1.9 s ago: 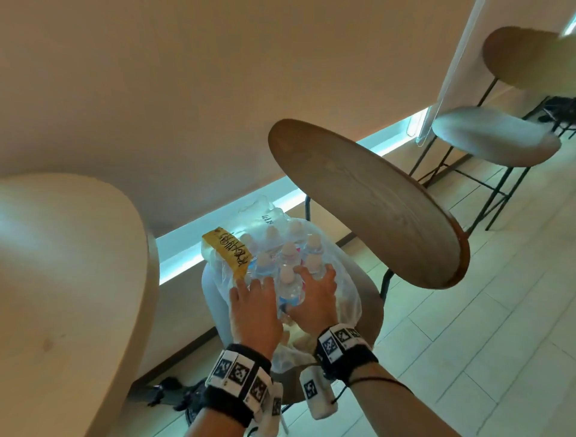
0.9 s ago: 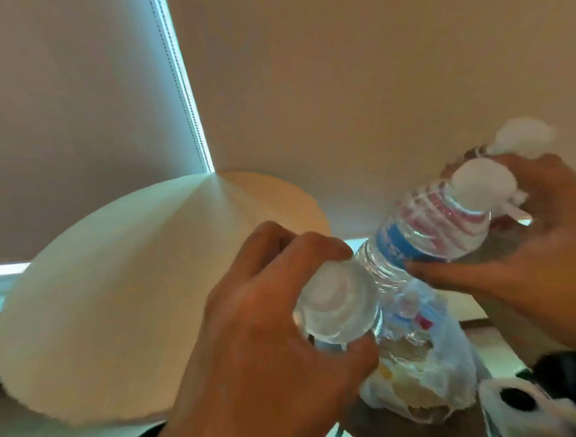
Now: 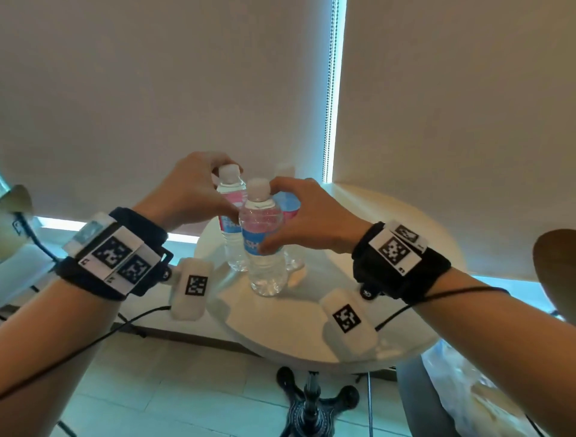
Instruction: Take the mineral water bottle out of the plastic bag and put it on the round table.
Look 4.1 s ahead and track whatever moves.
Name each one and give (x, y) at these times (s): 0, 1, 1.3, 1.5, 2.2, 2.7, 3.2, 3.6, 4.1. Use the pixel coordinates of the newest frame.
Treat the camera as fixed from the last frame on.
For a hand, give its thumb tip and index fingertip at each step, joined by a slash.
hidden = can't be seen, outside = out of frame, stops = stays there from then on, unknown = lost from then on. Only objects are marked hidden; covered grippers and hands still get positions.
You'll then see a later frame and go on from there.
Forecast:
water bottle with pink and blue label: (234, 221) hidden hidden hidden hidden (236, 192) stops
water bottle with pink and blue label: (264, 239) (313, 240) stops
water bottle with pink and blue label: (288, 216) (296, 203) stops
water bottle with pink and blue label: hidden hidden hidden hidden (511, 358) outside (334, 261) (320, 248) (343, 206)
water bottle with pink and blue label: hidden hidden hidden hidden (573, 398) outside (366, 229) (338, 222) (357, 217)
left hand: (248, 220)/(245, 179) outside (546, 388)/(542, 362) (515, 374)/(512, 341) (533, 389)/(532, 360) outside (341, 238)/(330, 200) (330, 220)/(319, 182) (486, 348)/(495, 360)
right hand: (255, 248)/(258, 203) (534, 379)/(549, 366) (541, 396)/(556, 381) (542, 374)/(560, 351) (562, 404)/outside outside (359, 217)/(351, 175) (324, 209)/(315, 165) (501, 258)/(507, 235)

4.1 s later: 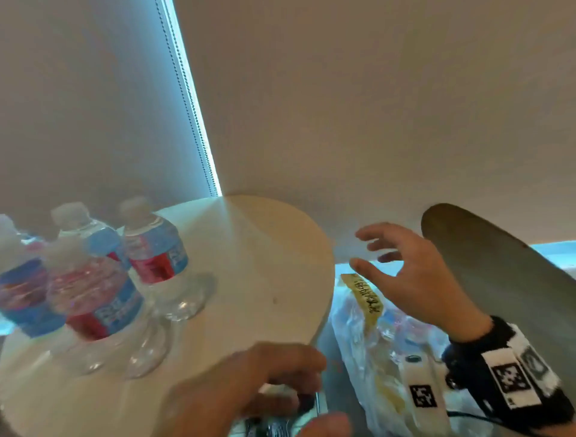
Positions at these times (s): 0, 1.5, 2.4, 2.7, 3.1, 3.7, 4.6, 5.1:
water bottle with pink and blue label: hidden (382, 343) (197, 275) (196, 288) (188, 287) (181, 283) stops
water bottle with pink and blue label: hidden (427, 344) (261, 238) (233, 255) (225, 253) (223, 232) stops
water bottle with pink and blue label: hidden hidden hidden hidden hidden hidden (406, 310) (417, 341)
water bottle with pink and blue label: hidden hidden hidden hidden hidden hidden (435, 311) (450, 344)
left hand: (323, 380)/(318, 401) (411, 383)/(410, 349) (230, 250)/(183, 173) (218, 262)/(191, 215) (215, 265)/(165, 210) (463, 349)/(467, 339) (415, 322)/(400, 299) (429, 358)/(422, 331)
right hand: (349, 262)/(352, 236) (411, 345)/(426, 325) (244, 249)/(232, 163) (213, 260)/(202, 189) (206, 261)/(199, 181) (412, 328)/(414, 314) (413, 323)/(429, 309) (426, 355)/(436, 333)

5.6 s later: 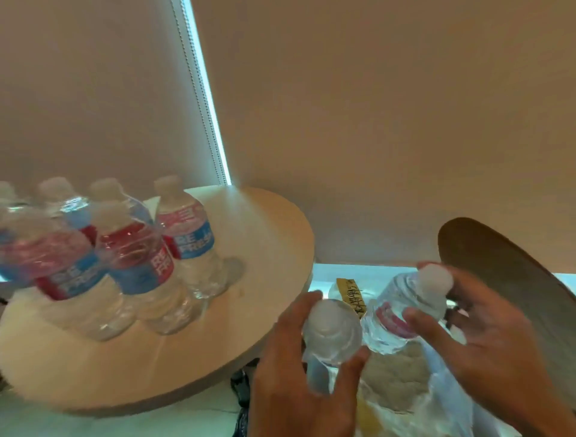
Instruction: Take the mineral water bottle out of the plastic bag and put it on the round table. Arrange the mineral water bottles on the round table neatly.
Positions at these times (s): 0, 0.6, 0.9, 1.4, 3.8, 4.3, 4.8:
water bottle with pink and blue label: (331, 335) (189, 265) (202, 248) (205, 258) stops
water bottle with pink and blue label: (405, 308) (244, 229) (238, 218) (235, 202) stops
left hand: (382, 372)/(350, 312) (215, 266)/(139, 206) (223, 254)/(164, 206) (221, 273)/(168, 232) unknown
right hand: (424, 333)/(415, 270) (228, 209)/(232, 180) (217, 200)/(222, 175) (258, 215)/(272, 183) unknown

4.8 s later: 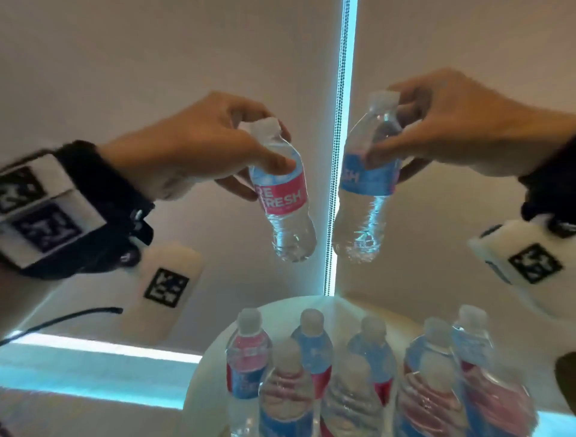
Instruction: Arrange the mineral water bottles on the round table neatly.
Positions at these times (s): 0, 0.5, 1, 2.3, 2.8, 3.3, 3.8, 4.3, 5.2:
water bottle with pink and blue label: (430, 350) (430, 350) (430, 350) (430, 350) (441, 360) (407, 315) (348, 269) (341, 278) (340, 282)
water bottle with pink and blue label: (471, 341) (471, 341) (471, 341) (471, 341) (471, 336) (458, 319) (384, 273) (368, 278) (365, 287)
water bottle with pink and blue label: (282, 191) (293, 265) (287, 272) (297, 276) stops
water bottle with pink and blue label: (369, 176) (323, 262) (314, 274) stops
left hand: (288, 165)/(290, 148) (303, 252)/(302, 243) (297, 258)/(294, 255) (435, 293)/(438, 275) (463, 366)/(472, 341) (413, 274)/(416, 267) (356, 243)/(357, 237) (349, 252)/(351, 247) (332, 238)/(334, 219)
right hand: (365, 168)/(357, 145) (317, 256)/(320, 220) (310, 269)/(312, 239) (456, 280)/(422, 262) (488, 376)/(440, 317) (467, 313)/(443, 279) (382, 266)/(372, 242) (366, 270)/(358, 247) (365, 255)/(360, 223)

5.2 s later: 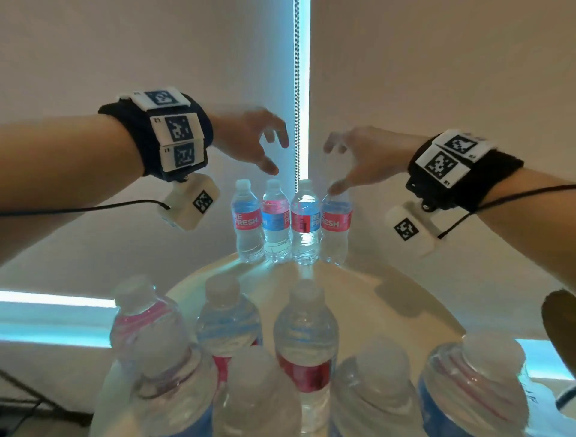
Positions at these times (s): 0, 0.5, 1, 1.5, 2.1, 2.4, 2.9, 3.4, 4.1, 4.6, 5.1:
water bottle with pink and blue label: (144, 320) (144, 320) (145, 354) (194, 250) (232, 236) (233, 237) (239, 244) stops
water bottle with pink and blue label: (229, 333) (229, 333) (229, 335) (254, 238) (271, 240) stops
water bottle with pink and blue label: (306, 351) (306, 351) (306, 351) (306, 351) (306, 351) (306, 351) (306, 351) (306, 351) (296, 335) (301, 246) (307, 242)
water bottle with pink and blue label: (376, 392) (376, 392) (376, 392) (376, 392) (376, 392) (376, 392) (376, 392) (376, 392) (370, 367) (346, 248) (341, 240)
left hand: (283, 173)/(288, 149) (149, 240)/(178, 229) (148, 334)/(164, 300) (207, 220)/(212, 203) (246, 213)/(248, 202) (248, 216)/(248, 202) (252, 197)/(248, 172) (314, 326)/(354, 289) (305, 296)/(324, 281) (309, 206)/(321, 199) (315, 206)/(322, 200)
right hand: (326, 194)/(325, 154) (217, 302)/(190, 271) (210, 338)/(185, 319) (246, 217)/(236, 200) (268, 218)/(261, 206) (270, 218)/(260, 208) (278, 201)/(271, 183) (364, 290)/(334, 269) (375, 326)/(345, 290) (348, 211)/(337, 199) (338, 207)/(328, 198)

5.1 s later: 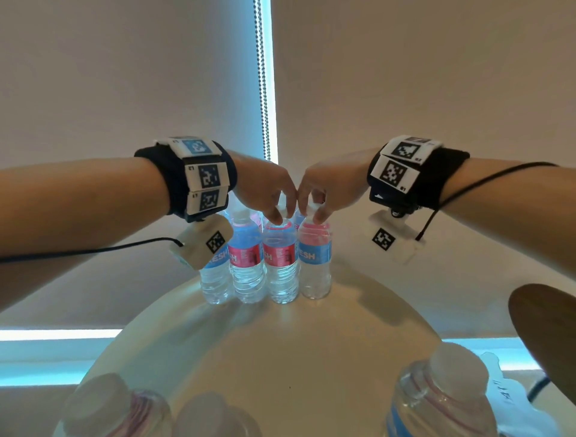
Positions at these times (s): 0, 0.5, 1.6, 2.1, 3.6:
water bottle with pink and blue label: (112, 412) (112, 412) (165, 430) (170, 312) (216, 276)
water bottle with pink and blue label: (214, 419) (214, 419) (253, 431) (264, 316) (262, 274)
water bottle with pink and blue label: (281, 256) (282, 254) (251, 275) stops
water bottle with pink and blue label: (315, 252) (315, 252) (302, 261) stops
left hand: (287, 220)/(294, 213) (283, 220)/(299, 204) outside/(131, 408) (132, 356)/(143, 253) (203, 282)/(198, 226)
right hand: (309, 219)/(300, 210) (313, 222)/(303, 209) outside (199, 374)/(187, 289) (227, 280)/(230, 231)

